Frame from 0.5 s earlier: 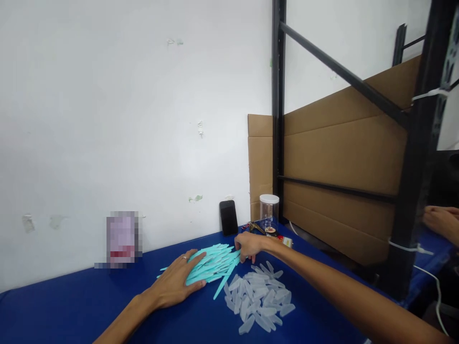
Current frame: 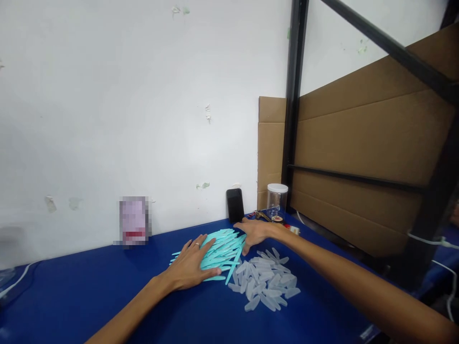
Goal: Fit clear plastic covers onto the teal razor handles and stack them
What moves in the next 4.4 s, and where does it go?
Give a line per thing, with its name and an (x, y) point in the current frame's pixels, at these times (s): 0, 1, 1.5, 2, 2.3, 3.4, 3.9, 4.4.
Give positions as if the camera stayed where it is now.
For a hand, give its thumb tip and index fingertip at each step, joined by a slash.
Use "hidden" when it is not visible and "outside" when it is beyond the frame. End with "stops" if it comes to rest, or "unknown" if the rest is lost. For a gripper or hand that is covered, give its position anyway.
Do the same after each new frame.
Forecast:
pile of teal razor handles: (217, 252) (220, 248) (219, 247) (216, 248) (210, 251) (134, 304) (121, 324) (128, 322)
right hand: (245, 259)/(234, 230) (248, 254)/(237, 231) (229, 239)/(230, 237) (229, 241)/(229, 239) (227, 244)/(226, 241) (182, 307)/(177, 269) (179, 316)/(177, 269) outside

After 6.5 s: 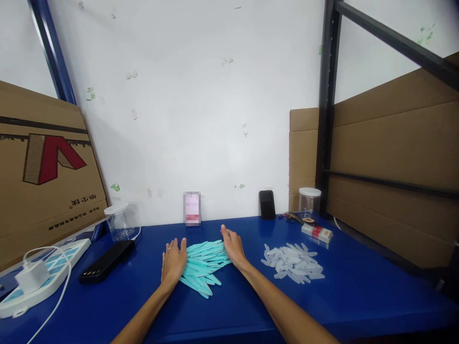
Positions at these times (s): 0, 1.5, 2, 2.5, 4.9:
right hand: (221, 225)/(219, 235) outside unknown

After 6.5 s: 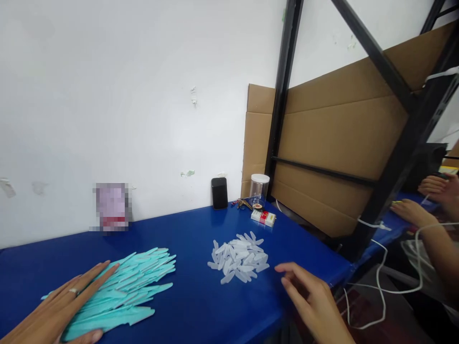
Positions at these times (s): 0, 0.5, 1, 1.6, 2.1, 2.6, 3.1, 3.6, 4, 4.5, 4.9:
pile of teal razor handles: (120, 291) (120, 291) (120, 291) (113, 294) (116, 294) (110, 293) (109, 291) (122, 290) (112, 300) (119, 292) (118, 296)
right hand: (282, 277)/(275, 272) (273, 272)/(268, 267) (260, 271)/(251, 262) (149, 238)/(150, 239) (146, 237)/(144, 249) (145, 239)/(152, 232) (143, 247)/(147, 242) (136, 251)/(142, 244) (167, 246)/(163, 244) (227, 339)/(223, 334) (236, 328)/(234, 324)

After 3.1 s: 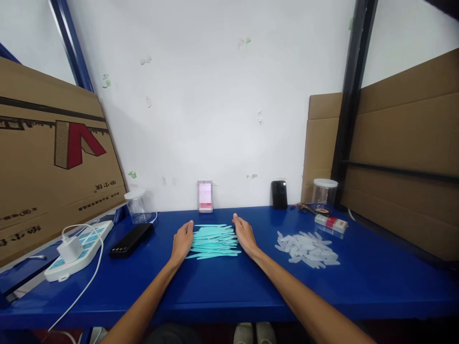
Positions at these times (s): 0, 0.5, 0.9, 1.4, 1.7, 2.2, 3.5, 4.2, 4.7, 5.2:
bunch of teal razor handles: hidden hidden hidden hidden hidden hidden hidden hidden (216, 225) (218, 215)
left hand: (197, 225)/(195, 223) (205, 224)/(200, 221) (201, 245)/(207, 221) (216, 256)/(225, 228) (219, 260)/(225, 230) (234, 255)/(238, 225) (218, 230)/(218, 225) (219, 228)/(218, 223) (219, 229)/(216, 229) unknown
right hand: (231, 219)/(231, 218) (228, 221)/(229, 218) (249, 220)/(246, 219) (303, 283)/(299, 281) (311, 279)/(308, 280) (313, 280)/(310, 280) unknown

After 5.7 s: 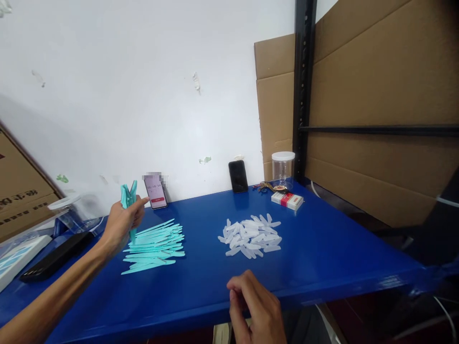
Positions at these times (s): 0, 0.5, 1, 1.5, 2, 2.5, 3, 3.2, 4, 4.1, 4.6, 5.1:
bunch of teal razor handles: (130, 204) (180, 227) (185, 230) (192, 240) (196, 240) (204, 239) (200, 239) (192, 243) (192, 241) (194, 237) (202, 239) (206, 246)
left hand: (150, 198)/(137, 211) (200, 218)/(188, 228) (205, 223)/(195, 233) (211, 235)/(199, 246) (211, 235)/(204, 246) (206, 249)/(210, 248) (210, 251)/(214, 241) (207, 250)/(213, 254) (204, 254)/(206, 258) (201, 252)/(207, 256) (199, 250)/(210, 253) (205, 254)/(215, 250)
right hand: (238, 291)/(226, 294) (232, 289)/(229, 299) (232, 289)/(229, 296) (233, 290)/(229, 291) (229, 284)/(229, 293) (187, 248)/(196, 245) (186, 232)/(199, 241) (177, 244)/(189, 251) (177, 248)/(191, 257) (180, 246)/(193, 257) (193, 243)/(202, 249) (199, 243)/(208, 249)

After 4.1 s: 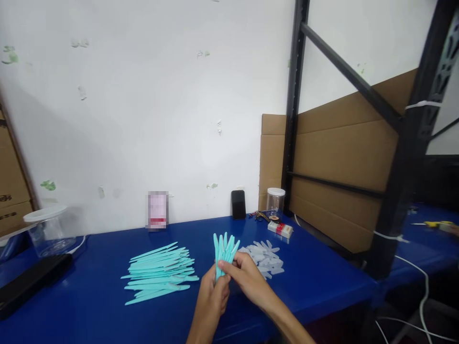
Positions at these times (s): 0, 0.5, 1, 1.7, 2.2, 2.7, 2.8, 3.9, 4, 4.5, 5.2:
bunch of teal razor handles: (224, 255) (230, 258) (235, 264) (233, 262) (237, 266) (237, 267) (236, 265) (399, 276) (317, 275) (277, 272) (277, 273)
small bunch of teal razor handles: hidden hidden hidden hidden (223, 256) (219, 257) (218, 257) (225, 257) (222, 257) (150, 242) (162, 246)
left hand: (232, 269)/(231, 276) (233, 266)/(232, 273) (239, 269)/(236, 271) (239, 271)/(235, 272) (235, 270)/(235, 266) unknown
right hand: (218, 261)/(224, 274) (227, 259)/(229, 267) (233, 260)/(236, 267) (232, 262)/(235, 272) (231, 264)/(234, 274) (230, 263)/(231, 274) (229, 266)/(229, 274) (382, 258)/(365, 255) (305, 258)/(302, 260) (268, 259)/(263, 256) (270, 258)/(268, 255)

